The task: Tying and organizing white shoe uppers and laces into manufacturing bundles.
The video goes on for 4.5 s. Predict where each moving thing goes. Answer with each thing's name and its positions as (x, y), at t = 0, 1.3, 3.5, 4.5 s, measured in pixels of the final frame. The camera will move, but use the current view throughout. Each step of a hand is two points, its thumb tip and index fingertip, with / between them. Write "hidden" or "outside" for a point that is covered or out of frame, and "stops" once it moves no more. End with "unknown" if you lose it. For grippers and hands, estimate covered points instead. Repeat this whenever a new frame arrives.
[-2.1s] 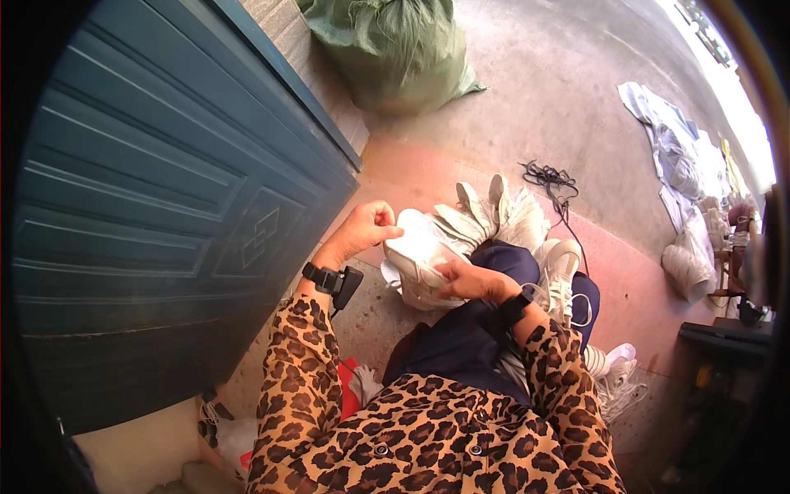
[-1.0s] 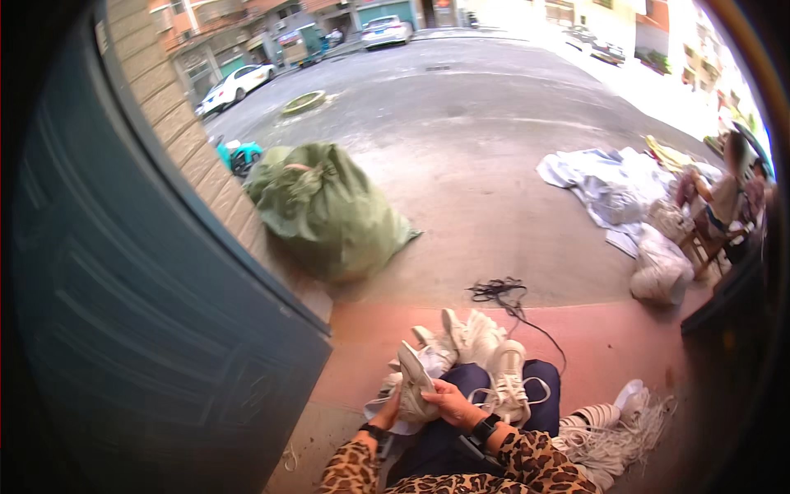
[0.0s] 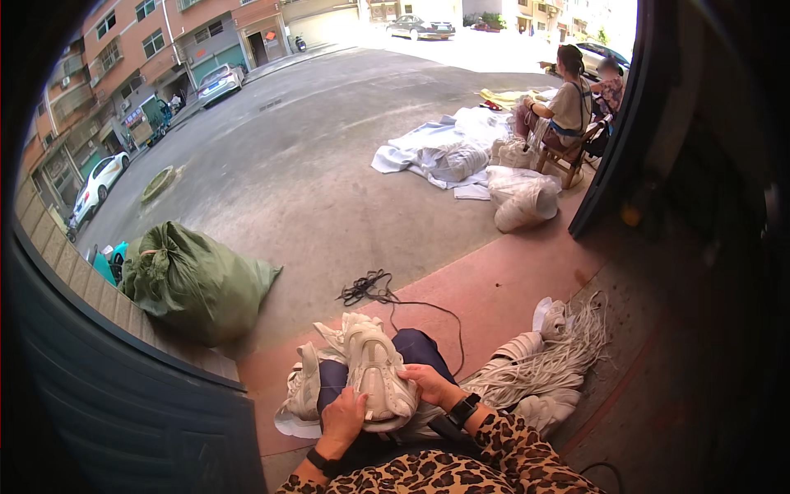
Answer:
flat white shoelace: hidden hidden (431, 402) (424, 348)
left hand: (367, 398)/(354, 393) (369, 387)/(356, 384) (414, 410)/(413, 408) (365, 385)/(369, 395)
right hand: (399, 373)/(390, 373) (395, 387)/(393, 371) (447, 390)/(446, 386) (490, 303)/(491, 308)

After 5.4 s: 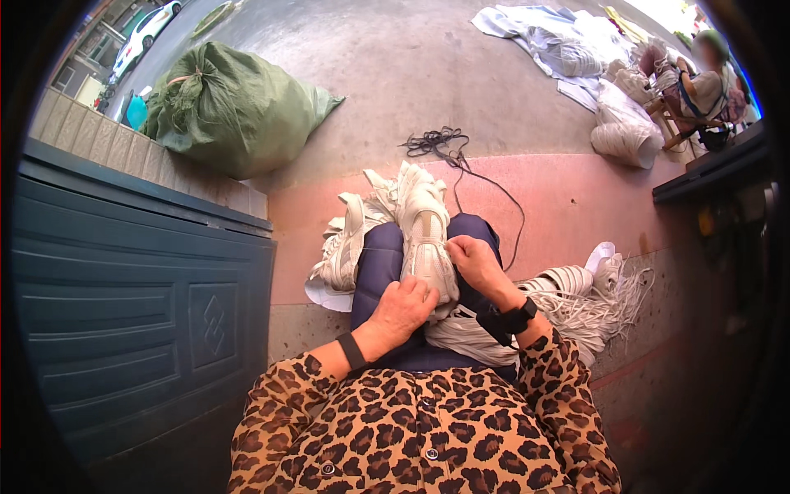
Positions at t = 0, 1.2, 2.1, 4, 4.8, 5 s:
flat white shoelace: (446, 251) (430, 245) (423, 244) (476, 283) (436, 248) (435, 244)
left hand: (424, 306)/(431, 292) (432, 309)/(430, 297) (412, 248)/(414, 245) (82, 289)/(88, 289) (438, 259)/(441, 260) (434, 249)/(438, 252)
right hand: (449, 244)/(449, 249) (434, 247)/(436, 248) (431, 240)/(433, 238) (740, 302)/(744, 291) (450, 259)/(448, 257) (448, 247)/(446, 245)

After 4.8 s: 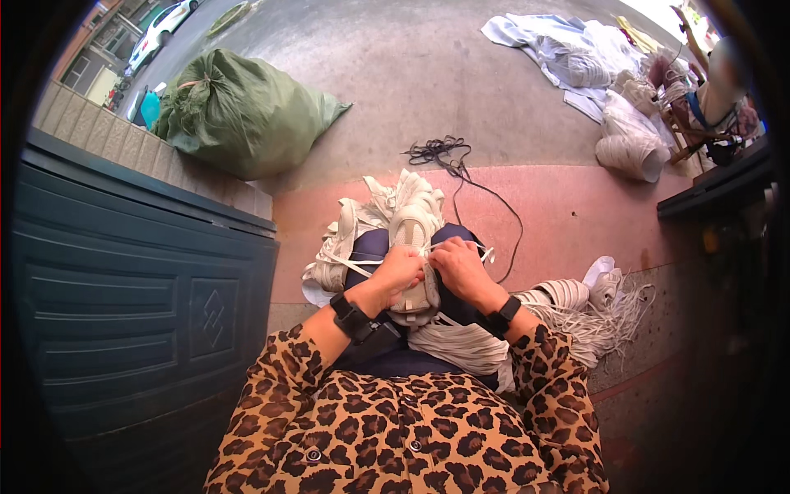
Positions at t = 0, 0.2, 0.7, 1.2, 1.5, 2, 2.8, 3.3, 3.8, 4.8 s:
white shoe upper: (415, 266) (417, 265) (416, 265) (416, 267) (419, 269) (411, 261) (411, 261) (410, 267) (407, 268) (412, 240)
left hand: (425, 264)/(427, 265) (422, 254)/(425, 257) (412, 253)/(413, 254) (423, 263)/(413, 260) (425, 265)/(414, 259) (404, 286)/(397, 287) (377, 272)/(376, 252) (393, 254)/(393, 254) (420, 239)/(418, 240) (418, 241)/(416, 238)
right hand: (437, 264)/(435, 262) (436, 253)/(434, 251) (429, 253)/(433, 251) (434, 262)/(433, 256) (435, 264)/(432, 259) (422, 285)/(416, 266) (425, 276)/(441, 273) (723, 348)/(721, 349) (421, 257)/(422, 260) (447, 255)/(448, 255)

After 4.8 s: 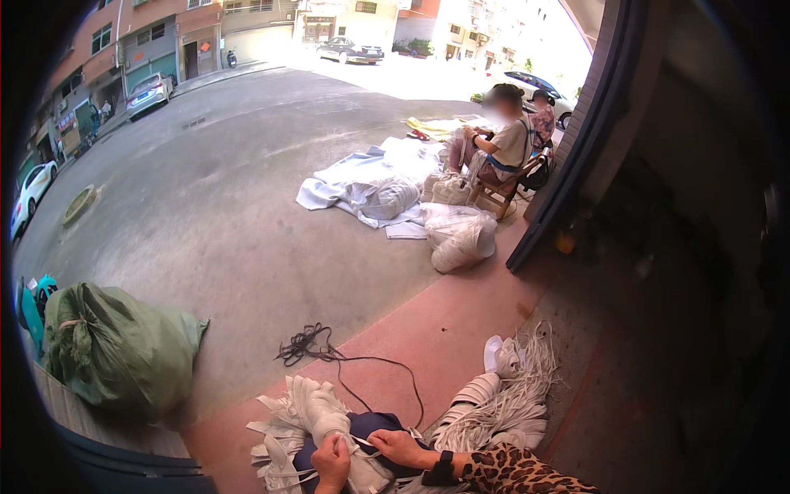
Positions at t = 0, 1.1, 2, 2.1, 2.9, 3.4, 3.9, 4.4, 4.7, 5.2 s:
white shoe upper: (349, 453) (358, 464) (358, 464) (358, 464) (358, 464) (358, 464) (358, 464) (358, 464) (358, 464) (364, 476)
flat white shoelace: (358, 440) (379, 439) (370, 444) (369, 443) (375, 441) (391, 431) (382, 429) (359, 430) (353, 442) (356, 448)
left hand: (342, 441)/(339, 439) (317, 446)/(314, 444) (316, 447)/(312, 445) (316, 447)/(312, 445) (317, 443)/(314, 441) (316, 445)/(313, 441) (316, 444)/(312, 440) (314, 446)/(311, 441) (317, 447)/(313, 444) (336, 426)/(336, 427)
right hand: (372, 438)/(372, 436) (373, 409)/(373, 414) (369, 408)/(369, 412) (370, 408)/(370, 412) (381, 406)/(385, 411) (498, 259)/(490, 262) (563, 142)/(561, 148) (407, 362)/(407, 373) (365, 427)/(370, 435) (372, 454)/(381, 452)

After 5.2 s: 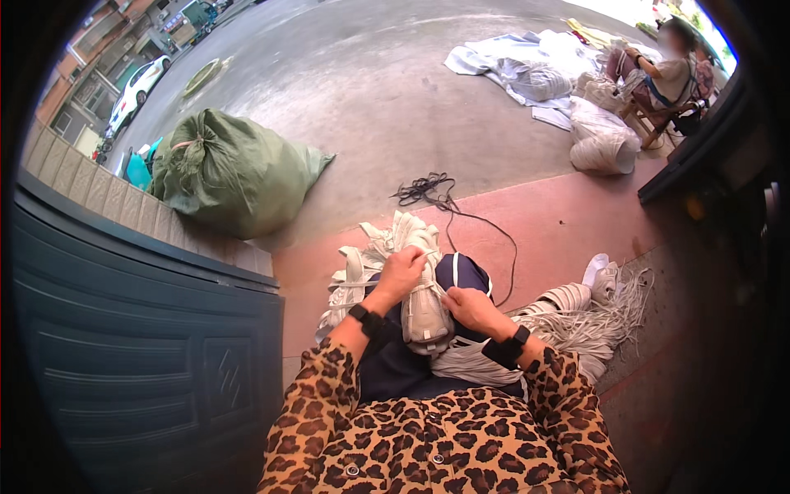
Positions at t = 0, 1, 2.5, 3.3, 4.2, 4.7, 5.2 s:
flat white shoelace: (431, 287) (448, 296) (420, 283) (417, 283) (460, 290) (442, 293) (433, 287)
left hand: (423, 256)/(422, 259) (406, 285)/(410, 288) (400, 282)/(398, 284) (405, 285)/(403, 285) (406, 295)/(412, 286) (462, 331)/(465, 325) (431, 295)/(436, 301)
right hand: (443, 298)/(452, 301) (530, 283)/(527, 281) (434, 267)/(433, 278) (424, 284)/(428, 296) (417, 296)/(419, 294) (485, 305)/(484, 316) (444, 289)/(430, 290)

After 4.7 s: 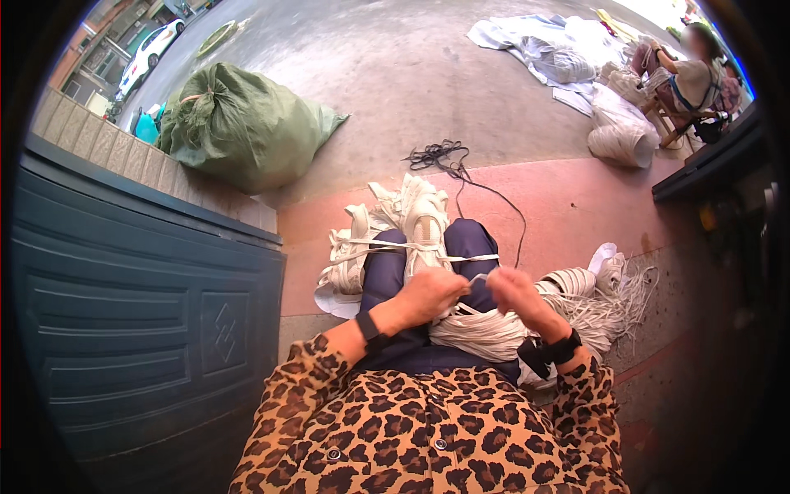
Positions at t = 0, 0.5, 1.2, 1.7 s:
flat white shoelace: (449, 258) (441, 250) (427, 250) (462, 235)
left hand: (466, 299)/(470, 293) (438, 257)/(442, 265) (407, 237)/(408, 234) (420, 238)/(419, 233)
right hand: (493, 276)/(490, 287) (451, 253)/(438, 253) (449, 250)/(437, 251) (652, 140)/(615, 106)

